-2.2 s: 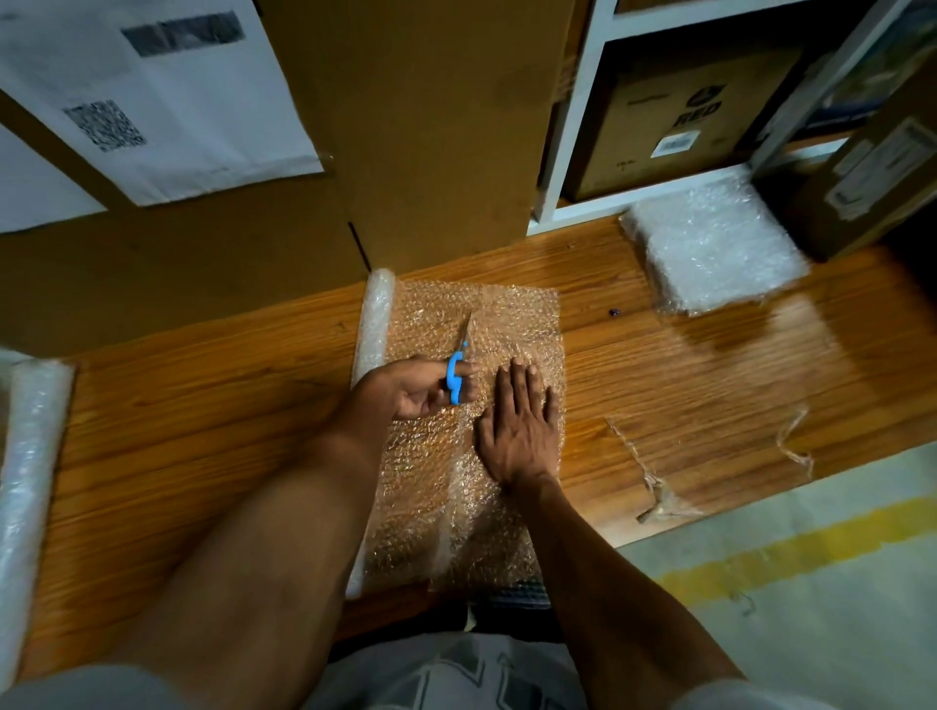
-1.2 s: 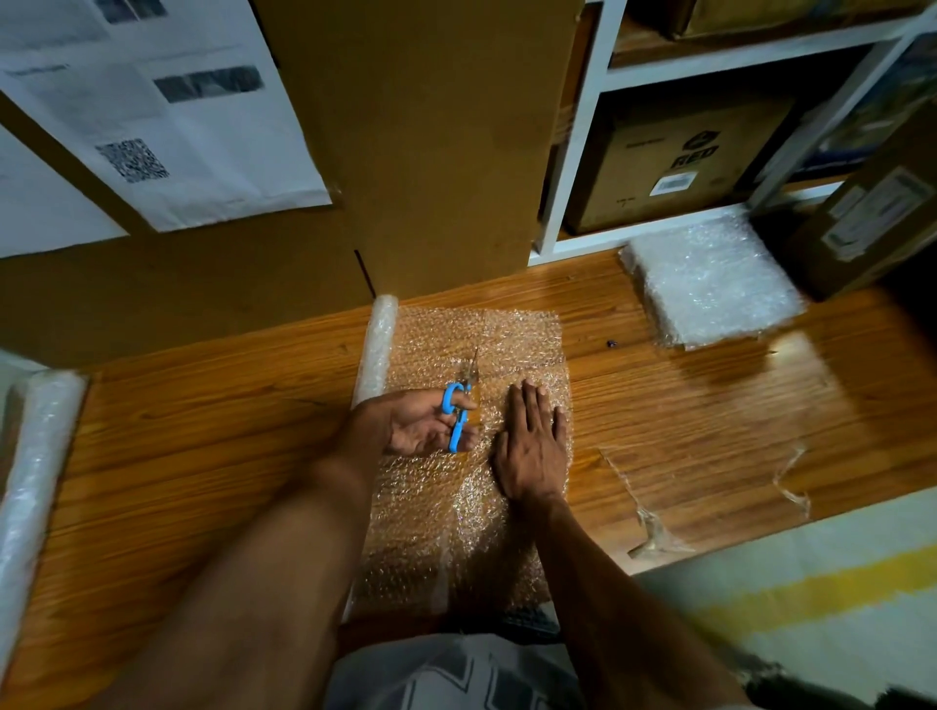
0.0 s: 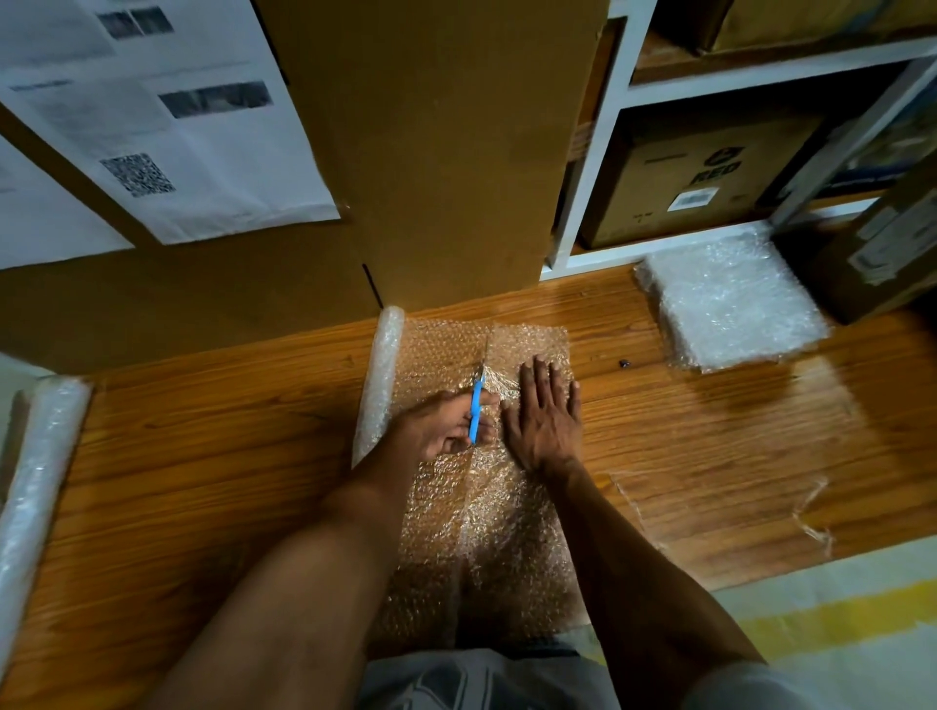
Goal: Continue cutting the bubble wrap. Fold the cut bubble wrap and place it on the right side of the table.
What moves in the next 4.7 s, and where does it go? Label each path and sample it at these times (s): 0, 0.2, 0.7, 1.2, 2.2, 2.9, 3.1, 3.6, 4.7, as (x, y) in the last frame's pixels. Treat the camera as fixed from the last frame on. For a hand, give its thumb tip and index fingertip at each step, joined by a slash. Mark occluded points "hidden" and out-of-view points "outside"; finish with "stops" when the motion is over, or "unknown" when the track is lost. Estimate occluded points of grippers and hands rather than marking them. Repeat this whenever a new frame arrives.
blue-handled scissors: (477, 392) (479, 390) (485, 381) (485, 359) (466, 402) (452, 413) (430, 425) (419, 446) (419, 446)
left hand: (489, 396)/(495, 410) (493, 403)/(494, 415) (497, 386)/(500, 399) (503, 368)/(498, 374) (455, 434)/(448, 426) (427, 449)/(417, 430) (416, 450)/(397, 442) (481, 447)/(495, 427) (498, 456)/(503, 457)
right hand: (510, 402)/(532, 364) (509, 402)/(533, 365) (509, 401)/(538, 364) (507, 400)/(539, 363) (463, 386)/(471, 407) (449, 400)/(455, 422) (498, 414)/(492, 413) (559, 467)/(554, 432) (577, 487)/(591, 448)

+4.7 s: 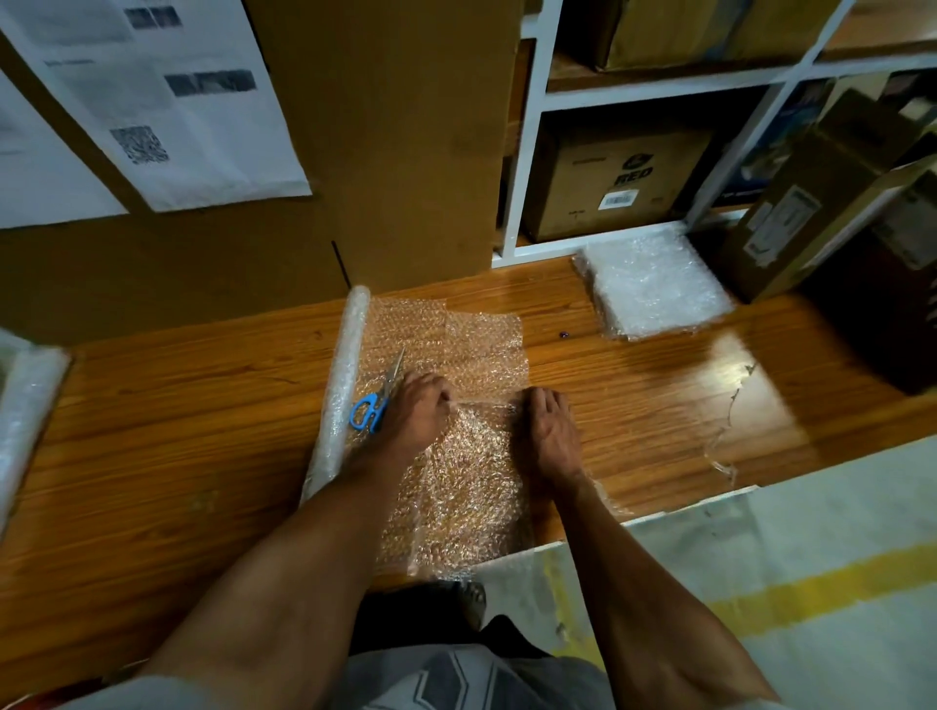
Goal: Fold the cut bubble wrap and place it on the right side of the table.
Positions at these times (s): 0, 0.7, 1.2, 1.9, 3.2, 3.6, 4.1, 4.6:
cut bubble wrap sheet: (477, 436) (476, 416) (481, 407) (547, 393) (652, 280) (647, 285) (649, 282) (646, 294)
left hand: (449, 404)/(454, 404) (428, 353)/(431, 356) (431, 377)/(426, 378) (532, 326)/(523, 333) (624, 232)/(620, 238) (622, 234)/(614, 237) (633, 240)/(618, 225) (651, 272)/(629, 246)
right hand: (520, 431)/(533, 399) (520, 364)/(514, 378) (544, 375)/(531, 381) (596, 383)/(603, 369) (687, 230)/(688, 236) (676, 234)/(683, 232) (678, 230)/(676, 220) (658, 256)/(656, 237)

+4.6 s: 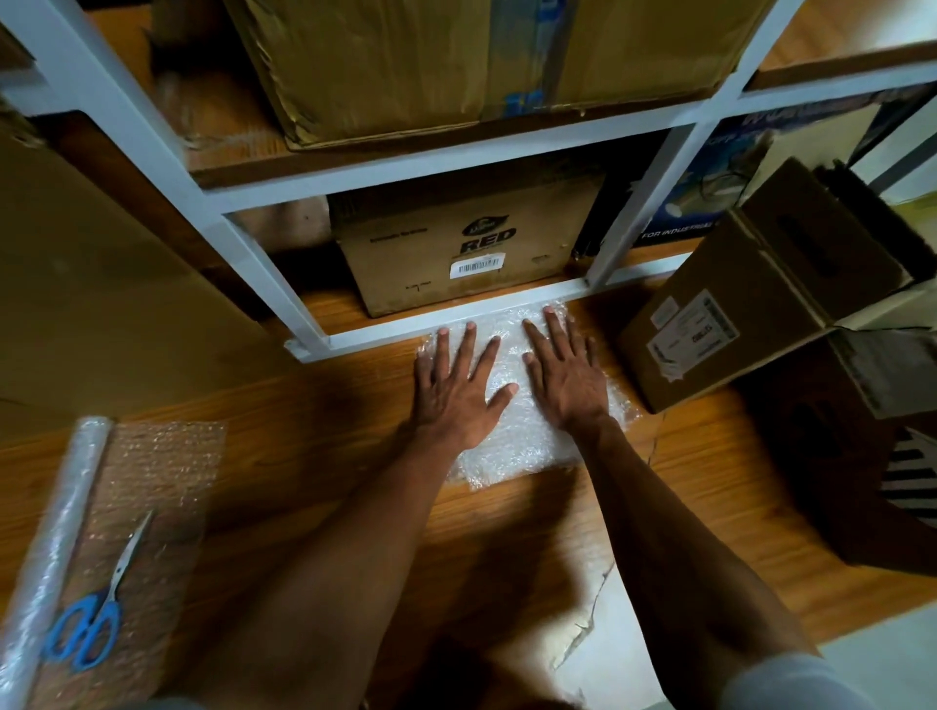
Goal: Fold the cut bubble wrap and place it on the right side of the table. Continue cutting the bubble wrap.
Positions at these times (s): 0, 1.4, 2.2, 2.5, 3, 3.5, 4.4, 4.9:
blue-handled scissors: (105, 602) (105, 602) (104, 595) (104, 597) (91, 615) (106, 601) (77, 590) (83, 639)
bubble wrap roll with loose end: (51, 556) (51, 556) (51, 556) (51, 556) (52, 599) (62, 603) (29, 641) outside
left hand: (514, 382)/(491, 334) (269, 566)/(274, 535) (56, 675)/(35, 652) (42, 667)/(25, 647) (43, 685)/(49, 686) (42, 680)/(58, 663) (45, 671)/(55, 667) outside
right hand: (530, 352)/(534, 317) (324, 579)/(332, 549) outside/(155, 662) (146, 684)/(161, 650) (114, 649)/(133, 641) (190, 667)/(189, 655) (260, 703)/(270, 666) outside/(195, 686)

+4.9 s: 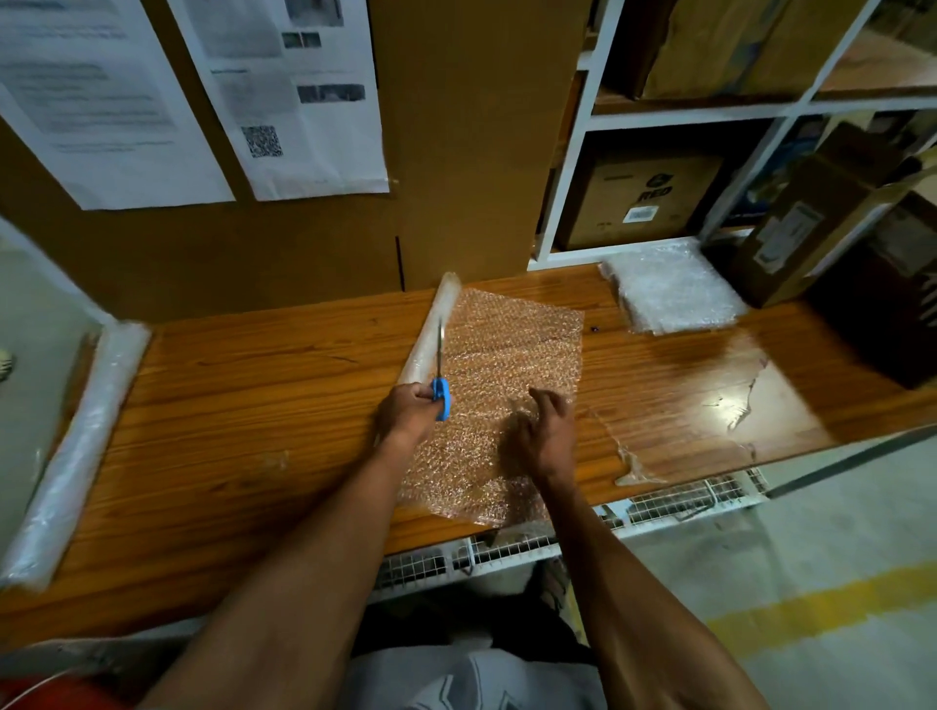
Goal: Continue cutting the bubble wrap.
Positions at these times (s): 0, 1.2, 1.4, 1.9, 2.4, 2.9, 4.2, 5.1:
blue-handled scissors: (442, 381) (440, 491) (426, 495) (392, 544) (395, 593) (398, 573) (421, 544) (432, 520)
bubble wrap roll with loose end: (419, 373) (419, 394) (413, 394) (402, 403) stops
left hand: (446, 404)/(442, 400) (440, 490)/(453, 501) (426, 501)/(438, 510) (404, 563)/(406, 565) (401, 604)/(399, 618) (411, 583)/(409, 596) (434, 557)/(427, 563) (445, 541)/(442, 539)
right hand: (524, 415)/(531, 392) (491, 542)/(471, 494) (488, 525)/(477, 511) (475, 554)/(468, 510) (473, 518)/(476, 510) (459, 540)/(455, 522) (455, 537)/(447, 536) (462, 543)/(450, 533)

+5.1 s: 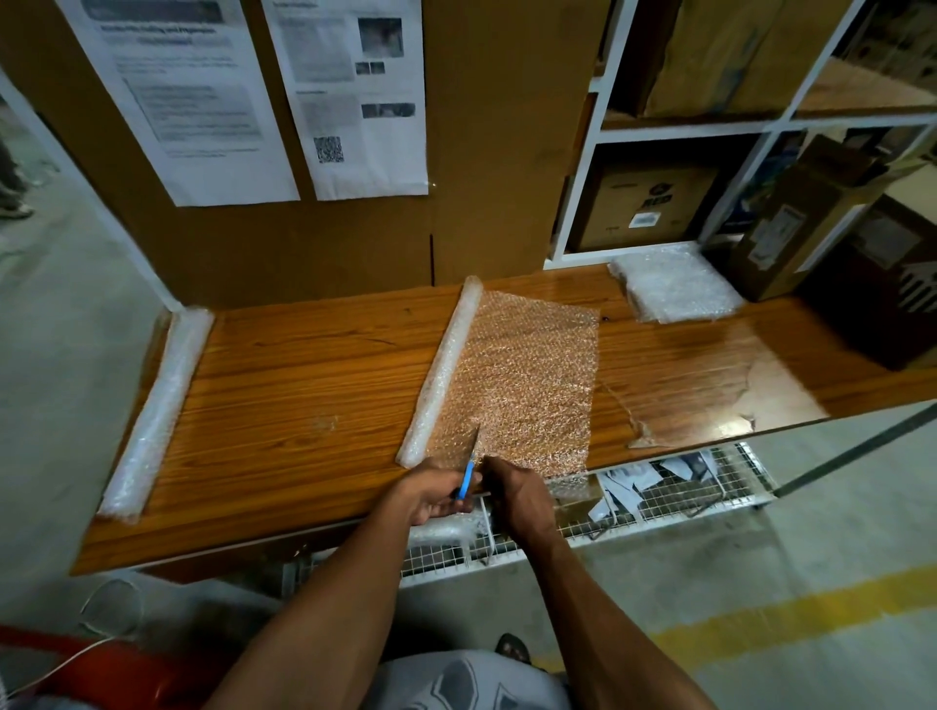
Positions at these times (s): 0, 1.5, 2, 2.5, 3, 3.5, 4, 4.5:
blue-handled scissors: (470, 464) (472, 449) (473, 439) (470, 447) (470, 441) (463, 433) (463, 437) (469, 439)
left hand: (481, 482)/(478, 483) (486, 462)/(480, 469) (487, 445)/(477, 464) (490, 450)/(474, 468) (488, 445)/(475, 454) (482, 430)/(473, 452) (483, 441)/(465, 457) (485, 451)/(468, 473)
right hand: (494, 489)/(484, 479) (491, 453)/(501, 413) (484, 448)/(503, 407) (478, 447)/(502, 405) (481, 429)/(508, 401) (468, 428)/(508, 398) (494, 427)/(508, 399) (497, 427)/(510, 396)

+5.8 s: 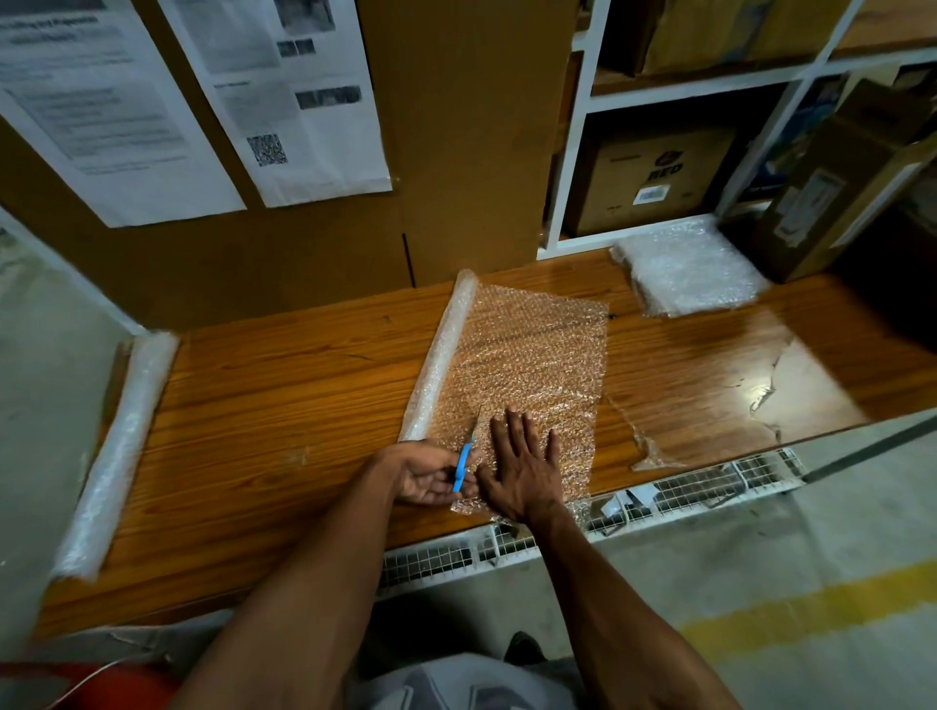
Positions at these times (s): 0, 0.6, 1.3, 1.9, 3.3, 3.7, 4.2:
blue-handled scissors: (466, 452) (468, 448) (478, 430) (482, 427) (489, 399) (485, 391) (490, 376)
left hand: (474, 463)/(474, 481) (482, 466)/(473, 471) (495, 430)/(486, 453) (494, 431)/(491, 447) (500, 406)/(499, 414) (495, 396)/(493, 412) (505, 384)/(498, 399)
right hand: (478, 461)/(499, 415) (489, 448)/(502, 413) (501, 440)/(522, 400) (506, 436)/(526, 394) (511, 433)/(527, 395) (508, 405)/(525, 372) (508, 404)/(524, 373)

